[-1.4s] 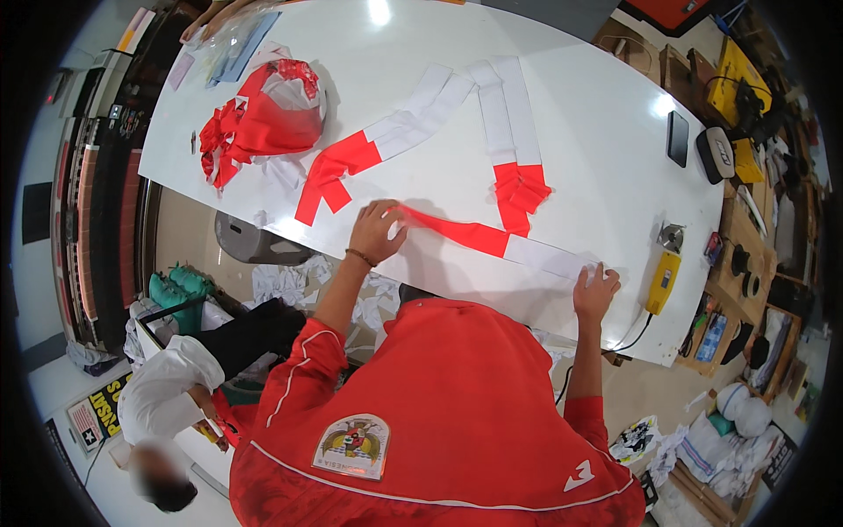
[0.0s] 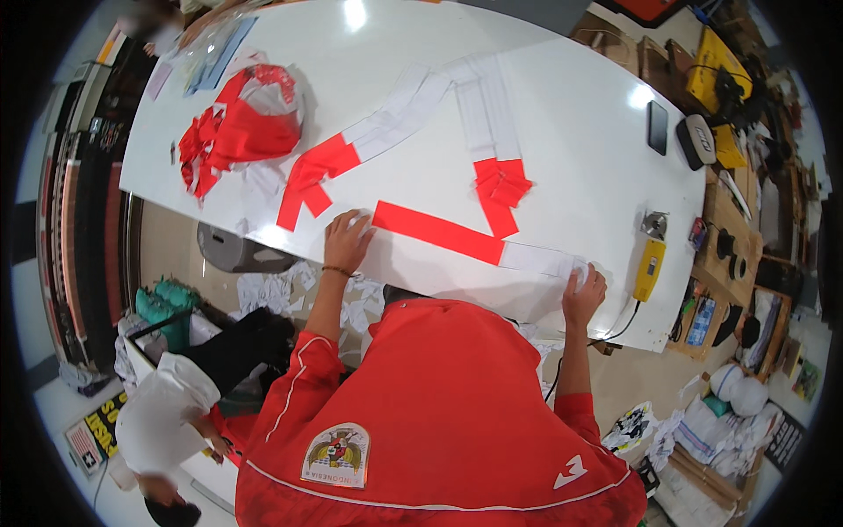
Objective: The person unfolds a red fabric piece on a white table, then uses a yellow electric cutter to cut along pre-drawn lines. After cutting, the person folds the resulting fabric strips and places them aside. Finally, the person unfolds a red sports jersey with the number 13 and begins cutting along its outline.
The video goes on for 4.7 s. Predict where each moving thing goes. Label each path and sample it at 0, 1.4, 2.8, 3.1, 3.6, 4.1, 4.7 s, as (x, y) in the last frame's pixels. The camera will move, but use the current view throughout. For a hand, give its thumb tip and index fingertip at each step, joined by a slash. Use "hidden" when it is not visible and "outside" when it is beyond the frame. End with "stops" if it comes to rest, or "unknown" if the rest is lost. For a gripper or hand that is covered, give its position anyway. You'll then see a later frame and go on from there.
red and white fabric strip: (502, 253) (519, 241) (519, 241) (519, 241) (519, 241) hidden hidden
red and white fabric strip: (485, 161) (500, 203) (497, 262) (502, 252) (508, 248) (516, 250) (505, 246)
left hand: (373, 232)/(367, 217) (383, 343)/(392, 332) (350, 234)/(351, 231) (343, 222)/(345, 217) (345, 221)/(348, 215) (348, 224)/(352, 215) (363, 221)/(362, 225)
right hand: (574, 273)/(591, 263) (516, 139)/(502, 128) (588, 282)/(589, 283) (588, 277)/(586, 281) (585, 279)/(585, 281) (586, 279)/(586, 281) (592, 277)/(594, 278)

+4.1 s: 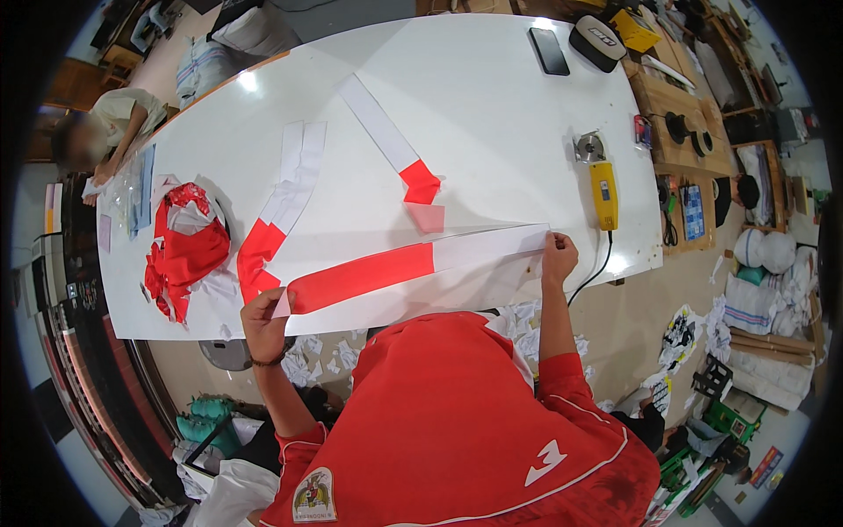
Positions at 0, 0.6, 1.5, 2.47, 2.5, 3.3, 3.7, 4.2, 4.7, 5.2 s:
red and white fabric strip: (433, 257) (422, 257) (422, 258) (427, 265) (426, 266) (421, 279) stops
red and white fabric strip: (410, 166) (410, 166) (410, 166) (410, 166) (410, 166) (378, 176) (400, 166) (416, 264) (452, 280) (434, 276)
left hand: (290, 300)/(289, 291) (306, 288)/(309, 291) (328, 277)/(321, 282) (325, 289)/(318, 290) (324, 289)/(316, 289) (403, 236)/(369, 211) (404, 224)/(402, 219) (362, 316)/(366, 309) (326, 325)/(329, 325) (297, 300)/(299, 297)
right hand: (549, 233)/(551, 235) (553, 229)/(556, 229) (561, 223)/(565, 224) (566, 224)/(572, 224) (564, 223)/(571, 223) (388, 178)/(389, 180) (405, 181)/(402, 154) (517, 178)/(528, 160) (577, 230)/(584, 221) (562, 245)/(574, 235)

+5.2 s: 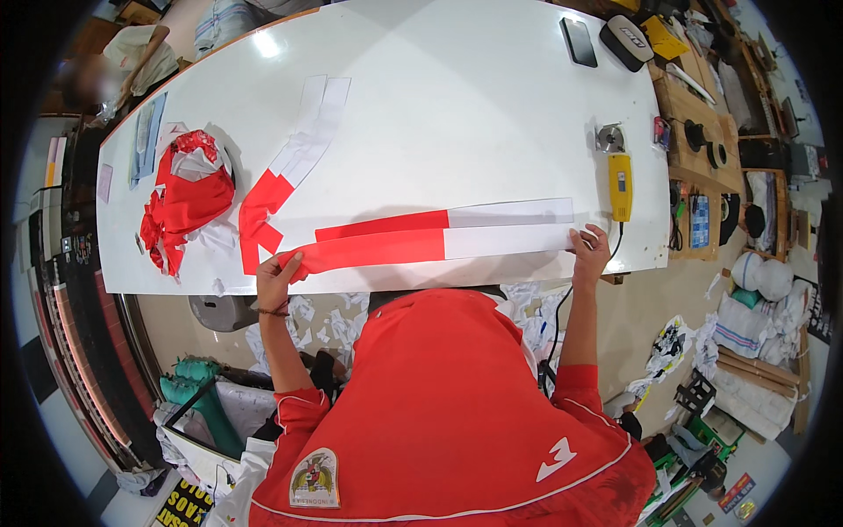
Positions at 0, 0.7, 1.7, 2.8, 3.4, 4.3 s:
red and white fabric strip: (444, 244) (453, 228) stops
red and white fabric strip: (288, 182) (288, 182) (288, 182) (283, 181) (320, 187) (365, 167)
left hand: (298, 256)/(301, 253) (311, 256)/(312, 253) (330, 238)/(327, 241) (328, 177)/(317, 166) (404, 202)/(407, 186) (329, 146)/(338, 135)
right hand: (573, 230)/(585, 223) (568, 208)/(577, 204) (572, 207)/(577, 204) (550, 181)/(555, 178) (425, 157)/(435, 136) (525, 182)/(527, 154)

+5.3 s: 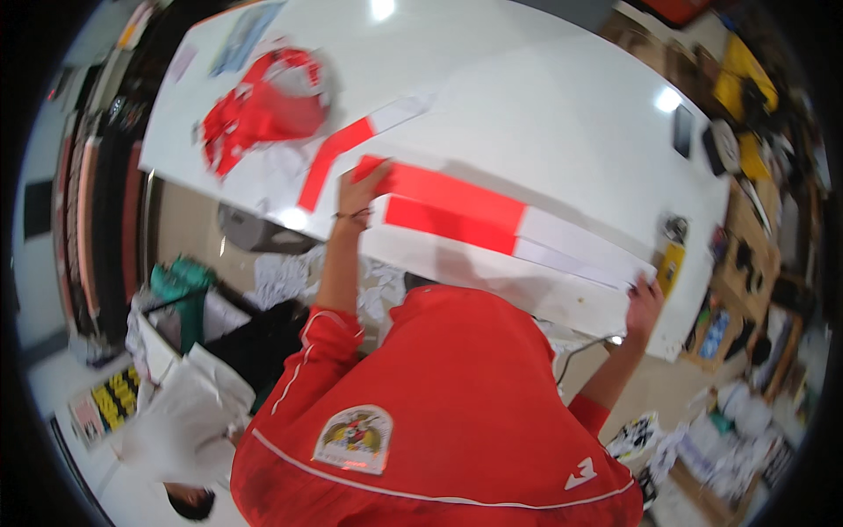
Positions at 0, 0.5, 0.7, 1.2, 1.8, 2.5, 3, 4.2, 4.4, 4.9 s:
red and white fabric strip: (522, 219) (514, 246) stops
red and white fabric strip: (371, 125) (371, 125) (371, 125) (371, 125) (371, 125) (371, 125) (371, 125) (417, 183) (422, 186) (425, 174)
left hand: (387, 165)/(389, 163) (379, 203)/(383, 202) (374, 202)/(377, 200) (384, 203)/(385, 201) (395, 206)/(392, 205) (395, 208)/(389, 201) (400, 156)/(392, 141) (498, 207)/(504, 193) (501, 206)/(504, 187) (422, 158)/(431, 150)
right hand: (639, 275)/(640, 275) (616, 281)/(616, 284) (615, 277)/(615, 279) (615, 274)/(617, 277) (617, 275)/(619, 277) (620, 274)/(622, 277) (619, 265)/(625, 265) (517, 185)/(512, 187) (514, 192)/(509, 192) (535, 228)/(532, 225)

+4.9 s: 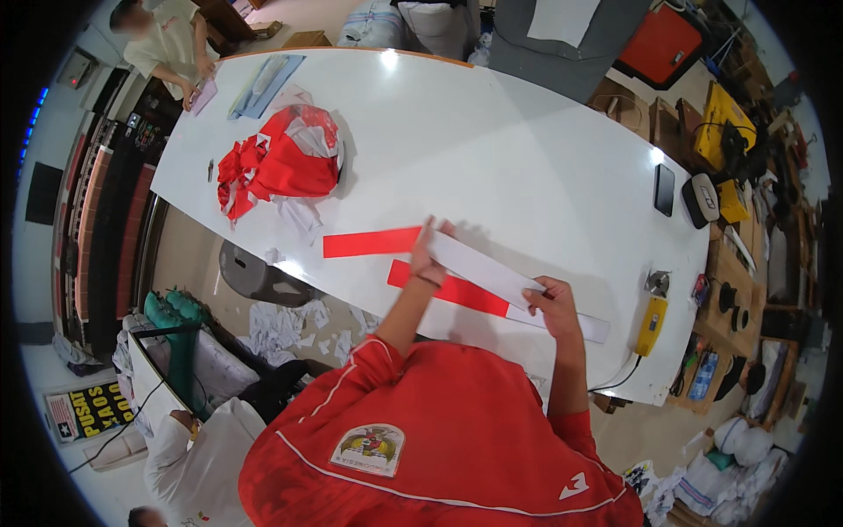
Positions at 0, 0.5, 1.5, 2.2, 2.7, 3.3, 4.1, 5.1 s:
red and white fabric strip: (428, 241) (480, 298) (507, 307) (508, 306) (510, 306) (457, 292) (456, 292) (426, 282)
left hand: (425, 225)/(433, 218) (387, 250)/(390, 250) (402, 267)/(401, 269) (393, 271)/(386, 269) (407, 266)/(406, 262) (429, 279)/(433, 278) (412, 280)/(398, 257) (402, 265)/(406, 266)
right hand: (526, 292)/(524, 289) (592, 329)/(592, 333) (605, 331)/(606, 335) (604, 329)/(607, 334) (588, 318)/(595, 319) (457, 318)/(462, 297) (501, 305)/(519, 293) (455, 289)/(468, 279)

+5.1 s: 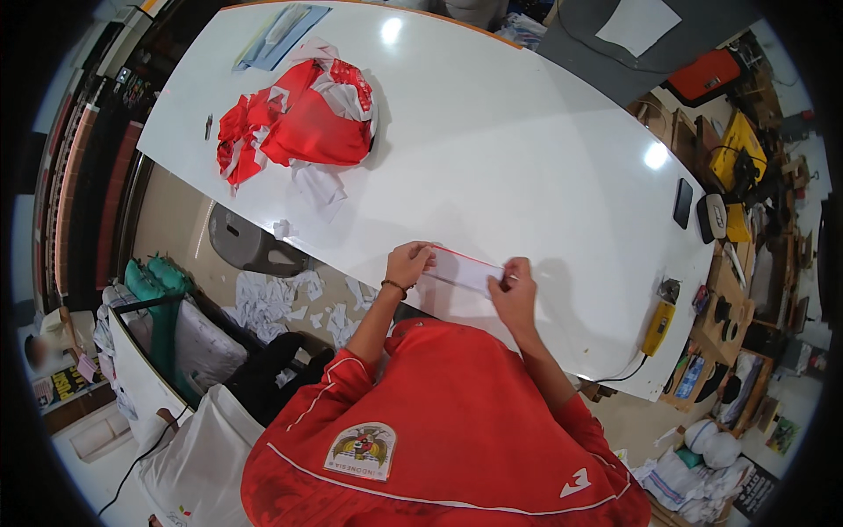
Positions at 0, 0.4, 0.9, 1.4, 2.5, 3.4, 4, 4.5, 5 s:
red and white fabric strip: (462, 270) (452, 268) (476, 275) (438, 247) (563, 71) (546, 69) stops
red and white printed jersey fabric: (325, 121) (325, 121) (325, 121) (325, 121) (325, 121) (322, 135) (397, 174) (584, 204) (565, 277)
left hand: (430, 247)/(432, 247) (442, 256)/(434, 243) (458, 273)/(451, 255) (434, 249)/(424, 232) (561, 78)/(551, 60) (328, 161)/(322, 144) (501, 294)/(509, 253) (425, 209)/(402, 168) (277, 117)/(264, 122)
right hand: (490, 279)/(505, 269) (469, 263)/(478, 253) (510, 250)/(515, 249) (512, 248)/(515, 250) (497, 257)/(501, 260) (505, 256)/(509, 257) (519, 218)/(536, 201) (798, 245)/(792, 223) (806, 247)/(799, 230)

